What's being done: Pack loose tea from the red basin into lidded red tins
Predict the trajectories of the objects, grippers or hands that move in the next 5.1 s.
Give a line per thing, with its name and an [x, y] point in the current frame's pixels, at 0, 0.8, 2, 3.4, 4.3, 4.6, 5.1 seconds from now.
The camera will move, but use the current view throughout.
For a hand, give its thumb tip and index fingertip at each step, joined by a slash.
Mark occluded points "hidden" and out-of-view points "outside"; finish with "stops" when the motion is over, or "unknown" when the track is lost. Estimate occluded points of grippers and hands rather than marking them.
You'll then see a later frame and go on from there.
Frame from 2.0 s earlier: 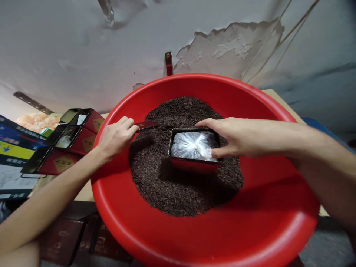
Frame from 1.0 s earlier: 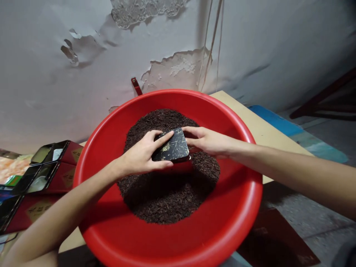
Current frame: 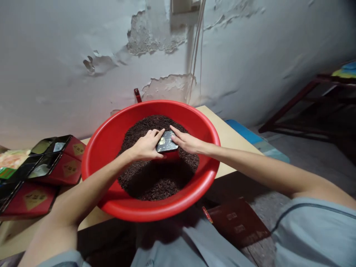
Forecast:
red tea tin: [169, 151] outside hidden [247, 146] stops
black tin lid: [166, 142] [333, 101] hidden [256, 138] stops
red tea tin: hidden hidden hidden [125, 138] [141, 150] [141, 148] [141, 152]
black tin lid: hidden hidden hidden hidden hidden [152, 113] [165, 125]
clear plastic liner bag: hidden hidden hidden [115, 131] [139, 145] [142, 143] [136, 139]
left hand: [165, 159]/[164, 131] [309, 129]/outside [140, 150]/[145, 139] [118, 146]/[116, 146] [136, 140]/[138, 140] [137, 139]/[138, 141] [128, 129]/[130, 129]
right hand: [171, 142]/[168, 128] [281, 145]/[326, 110] [187, 141]/[186, 141] [155, 123]/[150, 117] [142, 137]/[144, 140] [153, 114]/[152, 114] [139, 135]/[146, 132]

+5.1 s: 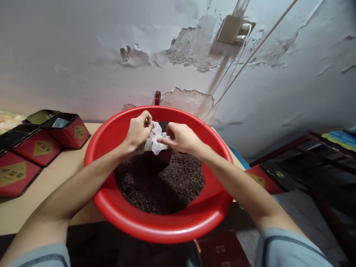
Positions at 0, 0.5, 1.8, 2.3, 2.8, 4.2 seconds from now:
red tea tin: [158, 155] [158, 155] [157, 149] [164, 146] [164, 144] [147, 140]
black tin lid: [179, 133] [185, 147] stops
clear plastic liner bag: [156, 139] [161, 133] [156, 144] [161, 143] [161, 142] [146, 134]
left hand: [151, 126]/[153, 126] [142, 131]/[151, 132] [151, 152]/[150, 140] [154, 142]/[159, 143] [154, 145]/[162, 146] [142, 135]/[148, 126]
right hand: [162, 135]/[168, 135] [170, 122]/[163, 121] [169, 151]/[162, 139] [181, 136]/[179, 135] [185, 160]/[181, 151] [174, 162]/[170, 159]

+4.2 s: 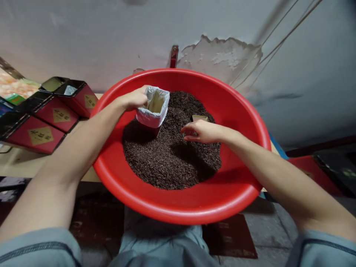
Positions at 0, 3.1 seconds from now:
red tea tin: [152, 111] [160, 111]
clear plastic liner bag: [153, 105] [166, 105]
left hand: [148, 105]/[155, 94] [159, 96]/[161, 99]
right hand: [184, 139]/[180, 135] [170, 142]/[158, 121]

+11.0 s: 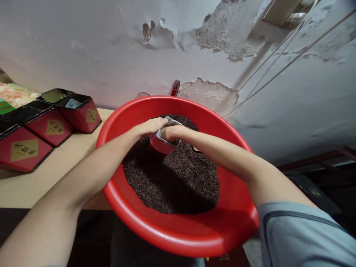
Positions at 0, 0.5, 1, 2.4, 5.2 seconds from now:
red tea tin: [166, 138] [165, 139] [165, 138] [165, 136] [175, 131]
clear plastic liner bag: [169, 131] [168, 132] [168, 131] [167, 132] [178, 126]
left hand: [167, 119]/[166, 127] [166, 118]/[165, 125] [166, 118]/[165, 124] [164, 117]/[163, 116] unknown

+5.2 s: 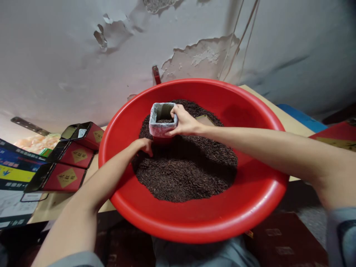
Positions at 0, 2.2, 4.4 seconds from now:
clear plastic liner bag: [163, 118] [159, 125] [162, 124]

